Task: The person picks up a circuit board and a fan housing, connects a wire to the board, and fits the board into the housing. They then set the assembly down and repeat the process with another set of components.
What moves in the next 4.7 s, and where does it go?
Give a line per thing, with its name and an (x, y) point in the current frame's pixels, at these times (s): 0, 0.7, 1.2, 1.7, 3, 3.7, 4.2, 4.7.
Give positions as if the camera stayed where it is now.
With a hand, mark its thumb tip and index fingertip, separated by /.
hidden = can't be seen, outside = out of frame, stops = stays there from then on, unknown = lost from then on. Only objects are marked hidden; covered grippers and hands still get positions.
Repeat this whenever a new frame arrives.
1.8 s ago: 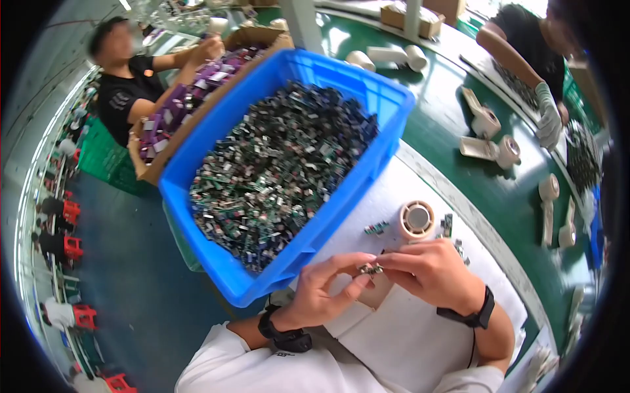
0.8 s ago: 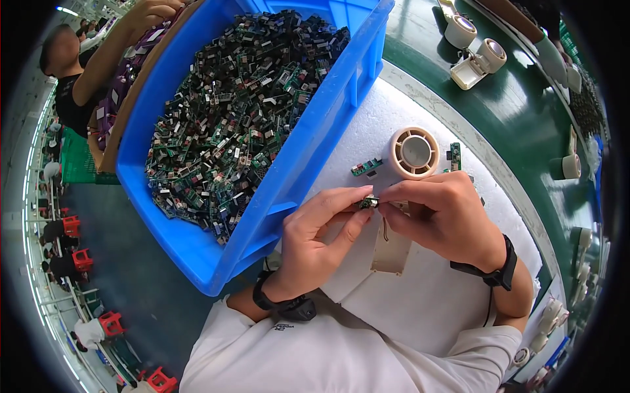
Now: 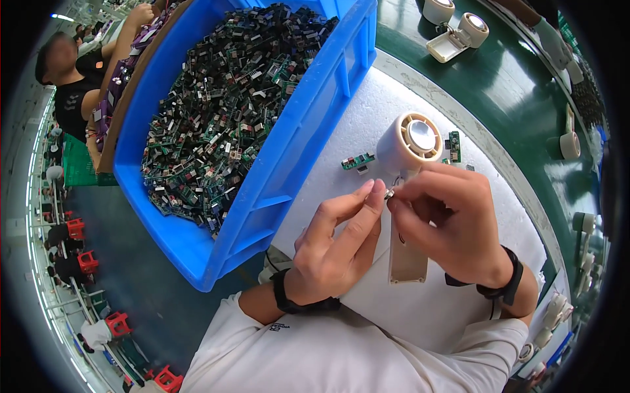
cream handheld fan housing: (408, 182) (410, 185) (402, 179) (404, 180) (410, 182) (412, 181) (405, 169) (406, 165)
small green circuit board: (388, 195) (387, 192) (380, 187) (380, 185) (394, 190) (382, 179) stops
left hand: (374, 205)/(386, 183) (375, 205)/(382, 178) (372, 201)/(378, 173) (369, 201)/(377, 175) (376, 207)/(388, 187) (372, 196)/(374, 168) stops
right hand: (399, 209)/(403, 203) (412, 239)/(389, 230) (414, 214)/(405, 204) (394, 225)/(384, 211) (405, 207)/(407, 200) (418, 184)/(429, 183) (407, 179)/(400, 180) (413, 174)/(400, 172)

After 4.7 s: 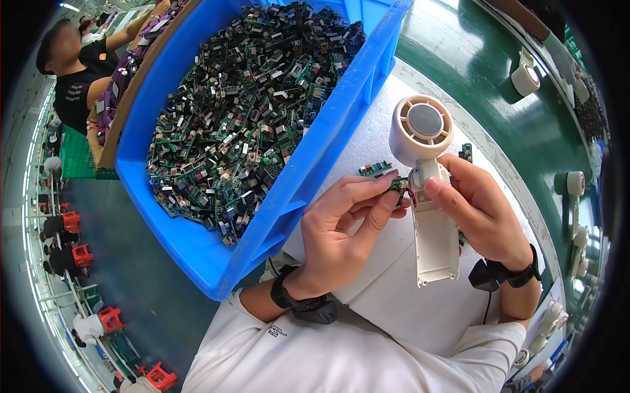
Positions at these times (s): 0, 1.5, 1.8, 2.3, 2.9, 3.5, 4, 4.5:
cream handheld fan housing: (429, 177) (556, 103) (551, 96) stops
cream handheld fan housing: (526, 76) (526, 76) (526, 76) (488, 34) (475, 115) (429, 168) (426, 174) (426, 174)
small green circuit board: (375, 169) (396, 197) (405, 203) (408, 193) (373, 229) (370, 235) (391, 248) (394, 262)
left hand: (390, 204)/(395, 178) (390, 218)/(408, 199) (396, 224)/(416, 210) (406, 208)/(412, 187) (372, 240)/(376, 219) (372, 237)/(372, 220) (384, 249)/(402, 231) (385, 261)/(403, 245)
right hand: (429, 185)/(415, 181) (550, 115)/(542, 132) (533, 83)/(541, 87) (476, 45)/(488, 38) (495, 123)/(476, 101) (455, 154)/(431, 144) (409, 206)/(399, 184) (400, 208)/(396, 185)

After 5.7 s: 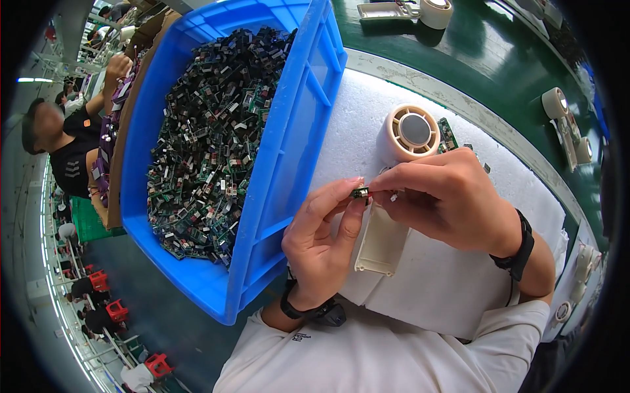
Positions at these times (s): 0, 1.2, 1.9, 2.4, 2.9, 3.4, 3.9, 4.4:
cream handheld fan housing: (402, 162) (402, 162) (402, 162) (409, 169) (409, 176) (406, 184) stops
small green circuit board: (360, 194) (364, 200) (367, 198) (371, 202) (376, 208) (379, 218) (375, 218) (373, 214)
left hand: (361, 210)/(353, 182) (361, 216)/(355, 190) (360, 211)/(358, 190) (367, 219)/(363, 191) (367, 223)/(369, 201) (367, 234)/(374, 214) stops
right hand: (391, 205)/(381, 192) (409, 218)/(384, 210) (416, 225)/(399, 212) (409, 214)/(394, 204) (408, 217)/(396, 206) (401, 222)/(398, 210) (398, 221)/(391, 210) (396, 220)/(390, 207)

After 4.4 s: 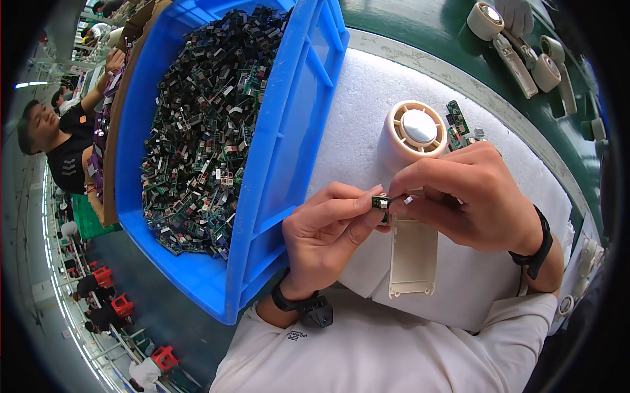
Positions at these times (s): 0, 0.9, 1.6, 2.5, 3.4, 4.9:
cream handheld fan housing: (414, 167) (412, 174) (414, 176) (414, 176) (406, 168) (516, 58)
left hand: (372, 221)/(378, 201) (372, 215)/(377, 186) (373, 212)/(378, 184) (376, 212)/(382, 185) (371, 203)/(375, 186) (433, 235)/(448, 197)
right hand: (406, 209)/(401, 196) (411, 228)/(395, 217) (413, 215)/(411, 204) (419, 209)/(408, 198) (411, 199)/(405, 191) (529, 52)/(516, 18)

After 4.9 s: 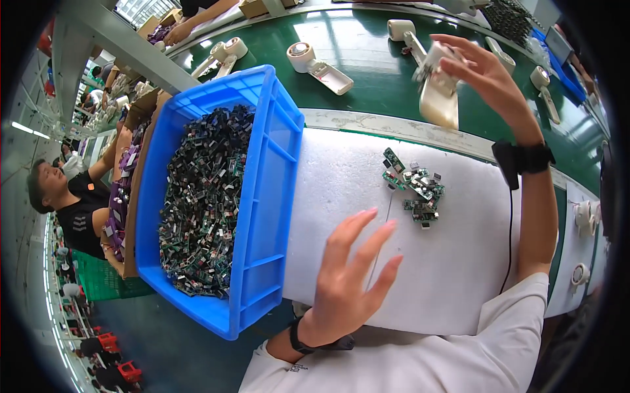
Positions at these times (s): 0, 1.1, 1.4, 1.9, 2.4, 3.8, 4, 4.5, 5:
cream handheld fan housing: (316, 68) (295, 65) (317, 98) (366, 231) (361, 238) (441, 241) (444, 240) (442, 249) (440, 250)
small green circuit board: hidden (429, 239) (373, 248) (350, 248) hidden (409, 289) (410, 289) (408, 281) (406, 272)
left hand: (387, 256)/(380, 221) (417, 256)/(424, 236) (377, 267)/(384, 248) (347, 263)/(350, 254) (337, 272)/(346, 262) (396, 311)/(409, 300) (396, 312)/(409, 300) (395, 309)/(409, 292) (394, 278)/(407, 253)
right hand: (444, 73)/(430, 45) (329, 73)/(338, 84) (379, 103)/(385, 119) (402, 287)/(413, 282) (383, 267)/(396, 236) (417, 270)/(422, 254) (419, 274)/(425, 256) (425, 277)/(419, 262) (424, 280)/(425, 273)

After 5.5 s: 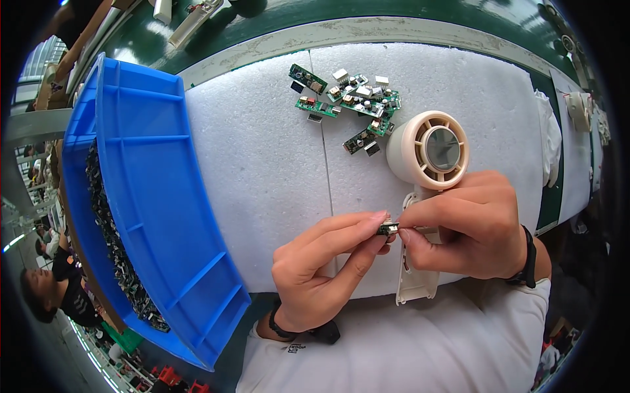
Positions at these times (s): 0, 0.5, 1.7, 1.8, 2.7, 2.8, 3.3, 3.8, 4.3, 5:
cream handheld fan housing: (423, 187) (427, 193) (404, 216) (407, 212) (409, 209) (413, 210) (438, 189) (420, 238) (433, 55) outside
small green circuit board: (388, 229) (395, 236) (393, 227) (395, 225) (400, 231) (405, 234) (422, 221) (393, 251) (402, 59) hidden
small green circuit board: (360, 141) (360, 141) (360, 141) (360, 141) (360, 141) (360, 141) (360, 141) (360, 141) (387, 145) hidden
left hand: (370, 243)/(380, 216) (372, 250)/(389, 231) (373, 243)/(382, 219) (374, 241)/(383, 218) (370, 242)/(388, 228) (378, 248)/(393, 233) (396, 246)/(410, 224) (377, 194)/(371, 147) (386, 195)/(389, 170) (391, 189)/(385, 167)
right hand: (412, 231)/(408, 225) (409, 240)/(408, 228) (403, 267)/(399, 253) (402, 266)/(396, 256) (423, 226)/(413, 219) (424, 235)/(417, 226) (428, 237)/(430, 220) (427, 211)/(418, 132) (437, 34)/outside outside

